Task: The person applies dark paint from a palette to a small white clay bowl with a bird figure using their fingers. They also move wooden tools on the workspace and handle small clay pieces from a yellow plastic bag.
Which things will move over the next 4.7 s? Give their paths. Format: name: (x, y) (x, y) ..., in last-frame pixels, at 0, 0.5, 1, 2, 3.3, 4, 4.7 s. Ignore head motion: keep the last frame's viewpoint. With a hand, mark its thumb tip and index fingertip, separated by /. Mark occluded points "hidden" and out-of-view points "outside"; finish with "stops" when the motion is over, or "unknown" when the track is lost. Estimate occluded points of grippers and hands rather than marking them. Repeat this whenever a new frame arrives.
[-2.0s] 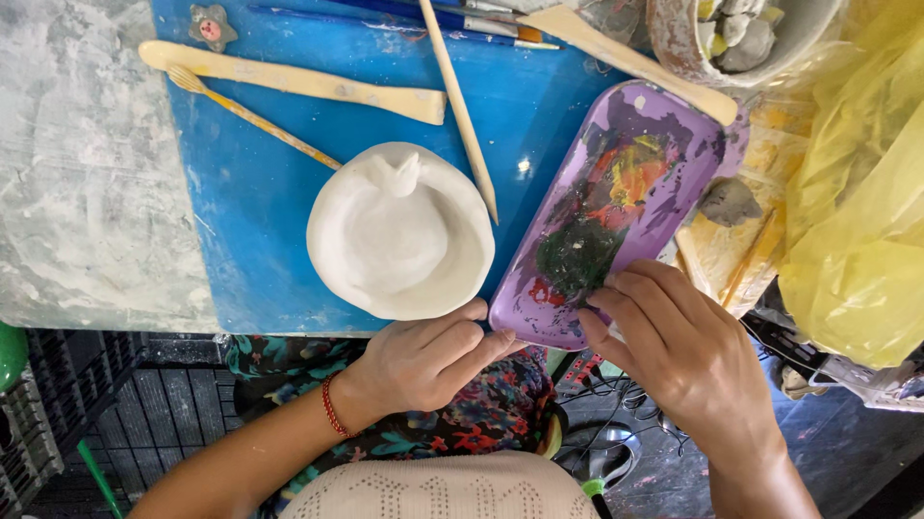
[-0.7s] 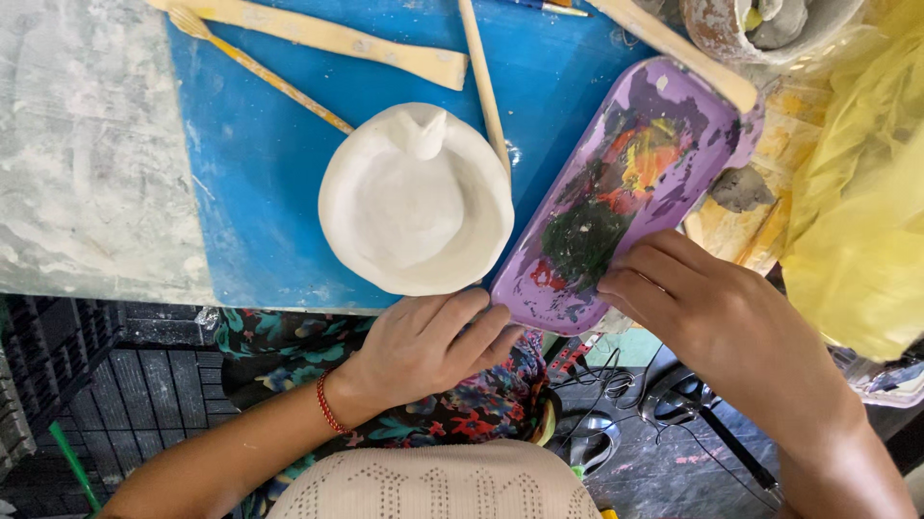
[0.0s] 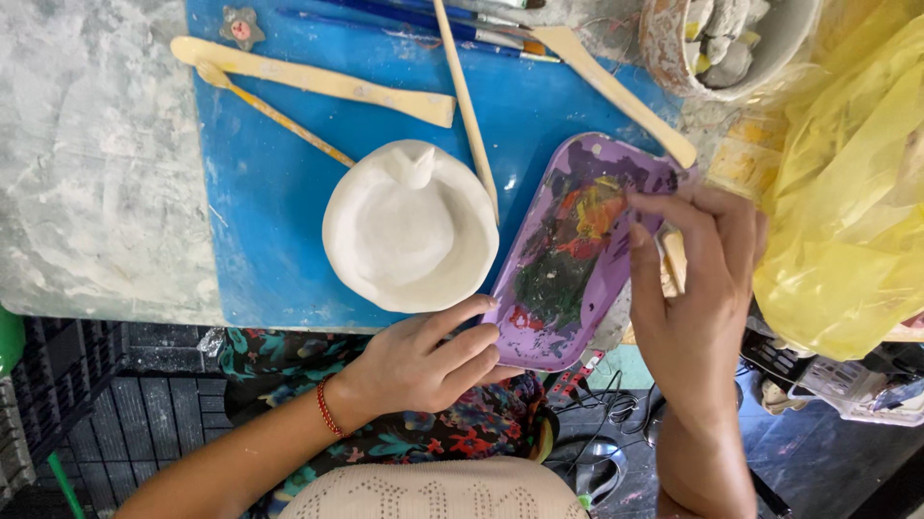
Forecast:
right hand: (631, 234)/(636, 206) (590, 180)/(596, 163) (594, 180)/(597, 161) (587, 147)/(593, 160) (595, 157)/(597, 146) (587, 148)/(598, 155) (607, 205)/(621, 199)

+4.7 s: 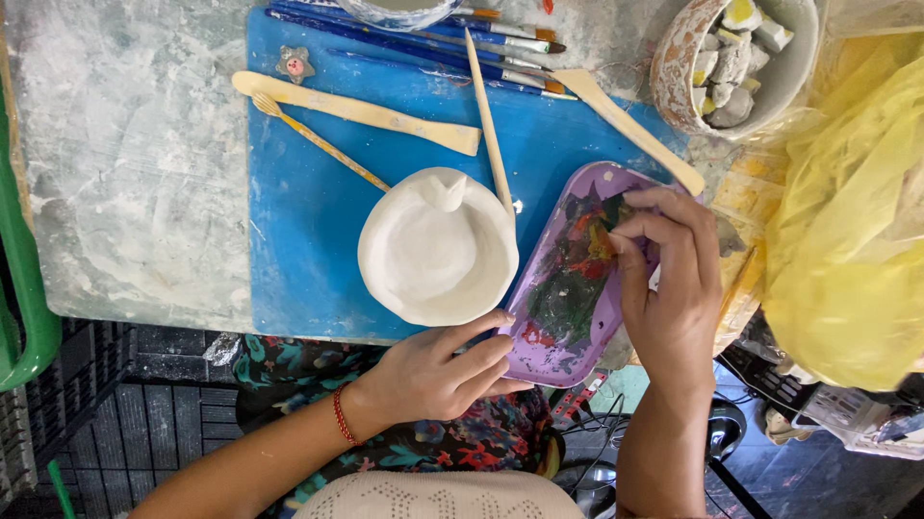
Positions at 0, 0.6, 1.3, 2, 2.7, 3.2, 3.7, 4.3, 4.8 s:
purple paint palette tray: (580, 272) (585, 274) (570, 280) (582, 280) (586, 272) (581, 272) (570, 275) (574, 288) (560, 286)
dark dried paint flake: (616, 212) (654, 278) (859, 266) (900, 258) hidden hidden hidden hidden hidden
left hand: (521, 386)/(492, 357) (519, 384)/(489, 357) (515, 385)/(483, 363) (521, 387)/(486, 363) (516, 383)/(487, 359) (511, 381)/(481, 363) (527, 389)/(500, 370) (571, 381)/(587, 349) (588, 323)/(606, 296)
right hand: (616, 231)/(630, 227) (664, 298)/(679, 298) (873, 280)/(870, 260) (768, 310)/(815, 319) (571, 350)/(618, 297) (592, 346)/(602, 306) (588, 348)/(601, 307) (619, 335)/(644, 319) (627, 324)/(665, 321)

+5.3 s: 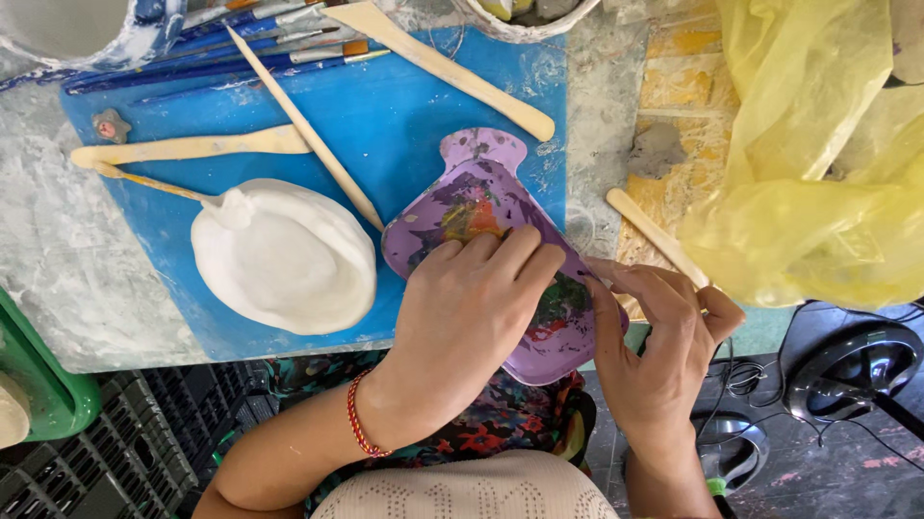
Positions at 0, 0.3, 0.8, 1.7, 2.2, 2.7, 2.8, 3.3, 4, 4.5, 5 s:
left hand: (528, 287)/(535, 270) (524, 291)/(538, 266) (531, 293)/(534, 276) (525, 297)/(538, 261) (536, 296)/(538, 284) (546, 288)/(540, 277) (547, 289)/(539, 276) (561, 299)/(560, 267) (561, 302)/(551, 291) (561, 310)/(550, 293) (562, 312)/(560, 293)
right hand: (599, 282)/(627, 275) (598, 283)/(624, 273) (598, 280)/(625, 273) (597, 277)/(626, 268) (597, 277)/(625, 268) (591, 277)/(626, 261) (591, 280)/(626, 263) (590, 277)/(614, 259) (622, 258)/(613, 251) stops

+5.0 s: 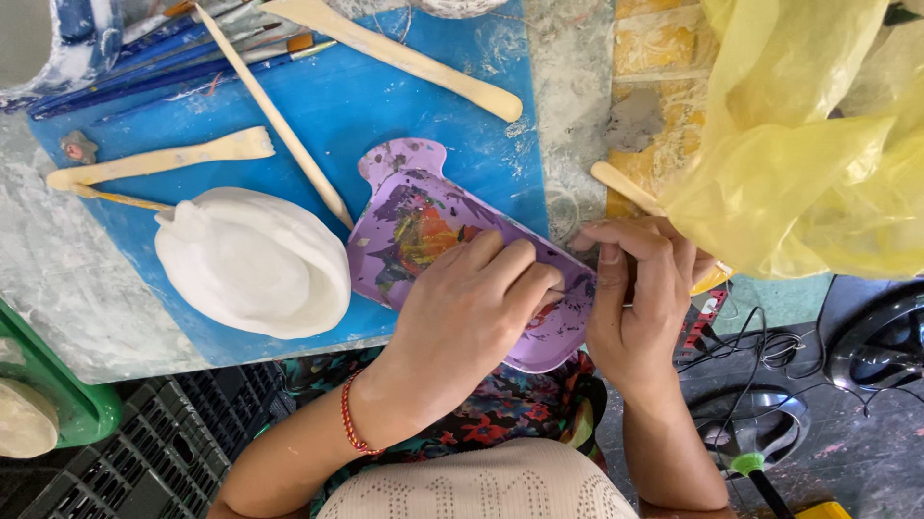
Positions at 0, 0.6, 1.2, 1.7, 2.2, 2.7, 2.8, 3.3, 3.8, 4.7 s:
left hand: (547, 301)/(543, 282) (516, 322)/(523, 293) (531, 290)/(532, 269) (532, 292)/(533, 260) (528, 298)/(535, 265) (523, 294)/(529, 274) (521, 295)/(532, 274) (517, 297)/(533, 271) (500, 302)/(503, 276) (543, 368)/(567, 330)
right hand: (607, 238)/(598, 231) (604, 237)/(593, 230) (606, 236)/(594, 229) (607, 234)/(593, 225) (609, 236)/(595, 226) (607, 236)/(591, 229) (607, 236)/(591, 228) (606, 235)/(590, 227) (606, 235)/(589, 226) (586, 242)/(572, 227)

